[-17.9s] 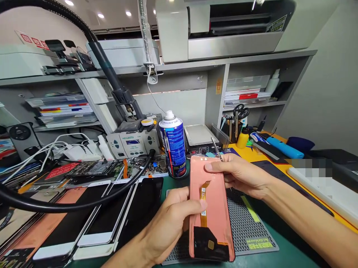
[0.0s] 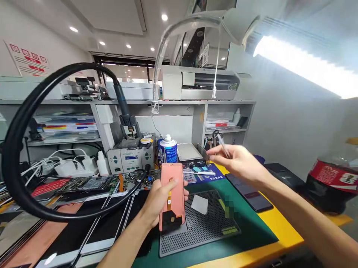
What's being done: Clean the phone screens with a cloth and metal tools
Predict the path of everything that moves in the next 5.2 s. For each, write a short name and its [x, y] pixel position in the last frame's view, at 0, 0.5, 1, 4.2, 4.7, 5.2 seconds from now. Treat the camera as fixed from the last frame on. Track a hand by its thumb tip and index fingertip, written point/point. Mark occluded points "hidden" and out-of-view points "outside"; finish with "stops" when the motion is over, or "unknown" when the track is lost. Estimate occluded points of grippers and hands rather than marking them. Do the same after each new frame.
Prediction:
pink-backed phone screen with flex cable: [172, 196] [173, 199] [175, 200] hidden hidden [185, 201]
metal tweezers: [224, 147] [203, 175] [203, 181] stops
white cleaning cloth: [200, 204] [200, 204] [200, 204] [206, 189] [208, 188] [204, 186]
right hand: [208, 155]/[210, 163] [205, 180]/[209, 183] [208, 184]/[203, 184] [202, 179]/[206, 187] [202, 180]/[207, 188] [200, 175]/[203, 189]

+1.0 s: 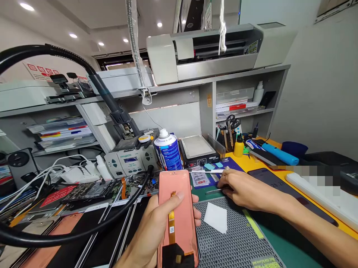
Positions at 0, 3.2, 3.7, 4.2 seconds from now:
pink-backed phone screen with flex cable: [177, 221] hidden hidden [192, 223]
white cleaning cloth: [216, 217] [222, 208] [225, 207] [219, 203]
right hand: [225, 189]/[218, 189] [214, 193]/[222, 205] [214, 196]/[224, 207] [210, 188]/[218, 207]

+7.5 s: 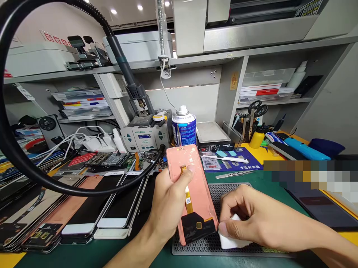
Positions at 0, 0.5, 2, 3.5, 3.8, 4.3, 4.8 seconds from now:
pink-backed phone screen with flex cable: [192, 194] [188, 190] [184, 189] [188, 192] [188, 193] [186, 192] [196, 197]
white cleaning cloth: [233, 236] [234, 231] [234, 227] [229, 209] [225, 209] [220, 214] [222, 213]
left hand: [194, 166]/[195, 171] [190, 164]/[188, 169] [187, 164]/[186, 169] [189, 165]/[191, 170] [188, 164]/[190, 169] [187, 164]/[188, 174] [201, 170]/[199, 185]
right hand: [225, 233]/[232, 240] [221, 220]/[226, 228] [213, 202]/[220, 219] [228, 212]/[212, 188] [220, 208]/[212, 183] [213, 210]/[219, 218] [215, 204]/[225, 215]

